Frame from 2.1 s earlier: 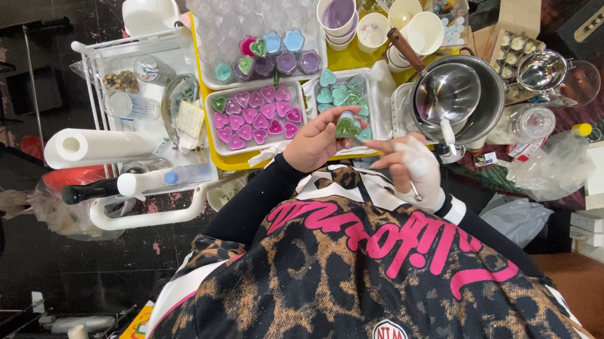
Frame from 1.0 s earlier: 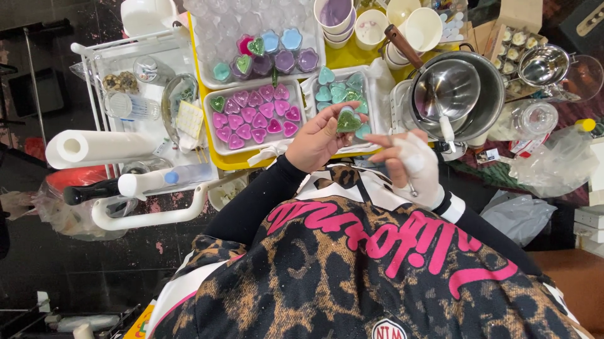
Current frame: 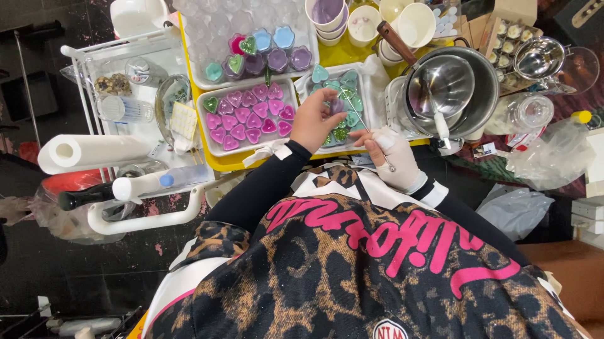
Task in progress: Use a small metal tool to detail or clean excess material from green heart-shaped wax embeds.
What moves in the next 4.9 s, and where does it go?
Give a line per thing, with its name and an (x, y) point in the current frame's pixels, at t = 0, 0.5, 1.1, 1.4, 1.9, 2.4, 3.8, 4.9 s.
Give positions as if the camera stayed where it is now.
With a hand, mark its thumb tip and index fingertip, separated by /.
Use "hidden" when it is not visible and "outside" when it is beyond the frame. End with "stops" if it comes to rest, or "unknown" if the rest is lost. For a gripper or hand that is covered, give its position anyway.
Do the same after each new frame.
thin metal tool: (368, 132) (366, 141) (358, 132) (355, 130) (360, 134) (365, 141) (385, 140) (375, 136)
green glitter wax heart: (335, 105) (337, 105) (337, 100) (337, 98) (340, 99) (341, 102) (334, 99) (320, 113)
left hand: (344, 115)/(336, 94) (343, 113)/(322, 68) (342, 108)/(322, 58) (344, 109)/(326, 58) (345, 110)/(327, 60) (347, 111)/(329, 62) (320, 97)/(334, 88) (324, 128)/(321, 102)
right hand: (365, 141)/(359, 144) (357, 153)/(357, 150) (355, 154)/(356, 150) (352, 153)/(353, 144) (357, 155)/(357, 146) (358, 157)/(359, 150) (380, 144)/(373, 150) (377, 143)/(366, 151)

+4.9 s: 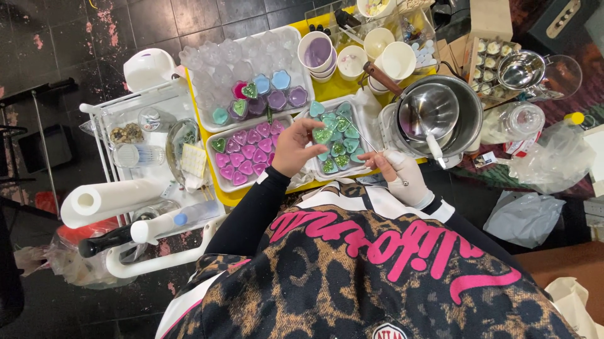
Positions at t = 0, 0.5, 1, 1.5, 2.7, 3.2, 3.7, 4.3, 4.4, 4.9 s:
green glitter wax heart: (322, 135) (275, 87) (265, 76) (264, 76) (270, 80) stops
left hand: (327, 149)/(322, 125) (291, 97)/(277, 74) (276, 93)/(265, 67) (277, 96)/(264, 65) (326, 148)/(308, 128) (328, 171)/(306, 156) (329, 170)/(308, 159) (331, 166)/(310, 162) stops
right hand: (378, 158)/(369, 167) (375, 160)/(367, 169) (376, 161)/(367, 170) (375, 160)/(365, 171) (382, 162)/(374, 168) (379, 161)/(371, 167) (372, 162)/(366, 169) (365, 166)/(361, 174) stops

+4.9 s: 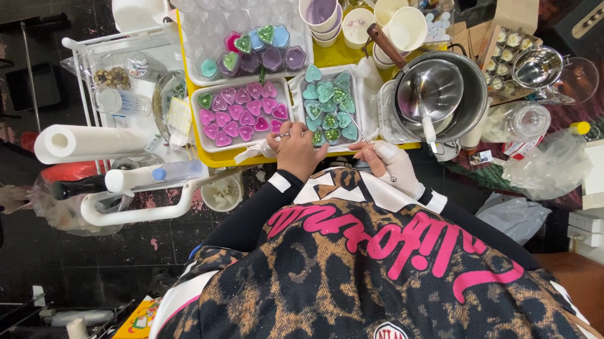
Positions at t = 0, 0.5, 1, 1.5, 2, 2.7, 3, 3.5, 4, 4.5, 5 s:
thin metal tool: (369, 145) (366, 133) (361, 124) (366, 123) (373, 142) (361, 144) (364, 145) (364, 150) (360, 147) stops
green glitter wax heart: (318, 138) (324, 139) (341, 143) (340, 137) (339, 123) stops
left hand: (325, 146)/(310, 138) (328, 150)/(316, 134) (338, 156)/(334, 136) (338, 148)/(336, 126) (333, 135)/(333, 110) (336, 134)/(337, 112) (336, 135)/(336, 111) (335, 135)/(337, 112) (339, 136)/(334, 114) (340, 136)/(334, 113) (339, 139)/(339, 108)
right hand: (366, 151)/(360, 158) (356, 149)/(357, 146) (349, 142)/(354, 135) (354, 147)/(358, 144) (366, 152)/(361, 156) (355, 160)/(355, 161) (356, 157)/(354, 161) (358, 155)/(357, 158) (350, 159)/(346, 153) (354, 159)/(353, 161) (356, 155)/(354, 161)

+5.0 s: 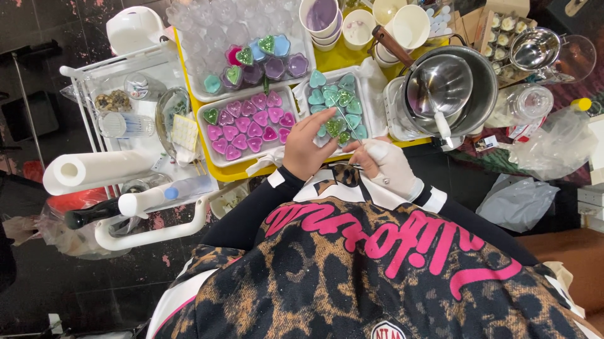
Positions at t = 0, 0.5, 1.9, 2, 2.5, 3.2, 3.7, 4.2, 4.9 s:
thin metal tool: (361, 143) (372, 133) (384, 150) (384, 151) (383, 153) (387, 151) (386, 153) (383, 157) (376, 144)
green glitter wax heart: (336, 126) (332, 127) (337, 133) (338, 134) (344, 133) (350, 128) (355, 125) (356, 126) (350, 116)
left hand: (337, 140)/(334, 110) (332, 139)/(330, 106) (346, 143)/(347, 122) (347, 143)/(349, 123) (350, 142)/(354, 123) (352, 142)/(358, 118) (356, 138)/(357, 113) (356, 139)/(359, 115) (350, 128)/(350, 103)
right hand: (355, 155)/(354, 162) (367, 139)/(358, 143) (379, 155)/(372, 160) (380, 156)/(373, 162) (379, 158)/(369, 159) (381, 157)/(372, 156) (377, 158)/(375, 162) (374, 159)/(369, 158) (368, 149)/(366, 149)

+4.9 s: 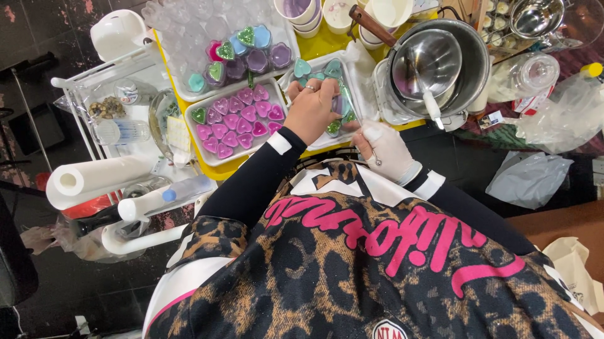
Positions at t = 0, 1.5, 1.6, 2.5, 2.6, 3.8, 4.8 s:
thin metal tool: (362, 130) (368, 138) (375, 134) (375, 134) (370, 139) (383, 131) (368, 142)
green glitter wax heart: (336, 104) hidden hidden hidden hidden hidden (314, 104)
left hand: (337, 116)/(334, 90) (338, 105)/(345, 95) (341, 98)/(346, 92) (346, 99)/(351, 94) (344, 99)/(350, 93) (363, 123)/(350, 94) (314, 120)/(311, 91)
right hand: (354, 136)/(353, 136) (358, 144)/(363, 145) (365, 137)/(367, 141) (365, 135)/(359, 134) (359, 140)/(354, 136) (372, 132)/(364, 126) (355, 146)/(353, 151)

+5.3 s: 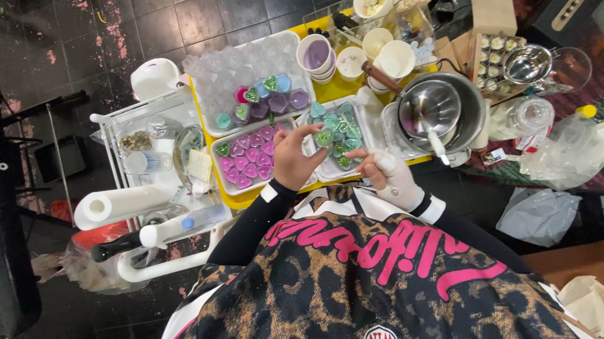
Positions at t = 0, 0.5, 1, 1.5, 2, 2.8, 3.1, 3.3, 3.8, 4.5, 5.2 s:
thin metal tool: (376, 167) (375, 173) (379, 163) (373, 159) (361, 153) (362, 157) (361, 158) (363, 157) (367, 161) (371, 164) (358, 170)
green glitter wax heart: (324, 137) (330, 145) (332, 145) (314, 147) (270, 120) (265, 97) (261, 98) stops
green glitter wax heart: (344, 162) (344, 162) (344, 162) (344, 162) (344, 162) (344, 162) (344, 162) (344, 162) (344, 162) (344, 162) (316, 148)
left hand: (327, 151)/(315, 132) (336, 154)/(320, 138) (337, 155)/(321, 141) (319, 159)/(307, 140) (279, 130)/(266, 115) (276, 109)/(258, 94) (277, 111)/(253, 92) (277, 117)/(256, 97) (299, 149)/(287, 142) (313, 149)/(298, 132) (325, 159)/(303, 143)
right hand: (365, 166)/(362, 173) (367, 175)/(363, 180) (374, 171)/(368, 176) (367, 166)/(361, 172) (360, 163)/(356, 172) (357, 162)/(352, 171) (355, 162)/(348, 169) (358, 161)/(350, 169) (359, 164)/(356, 175) (365, 167)/(358, 173) (350, 179)/(348, 180)

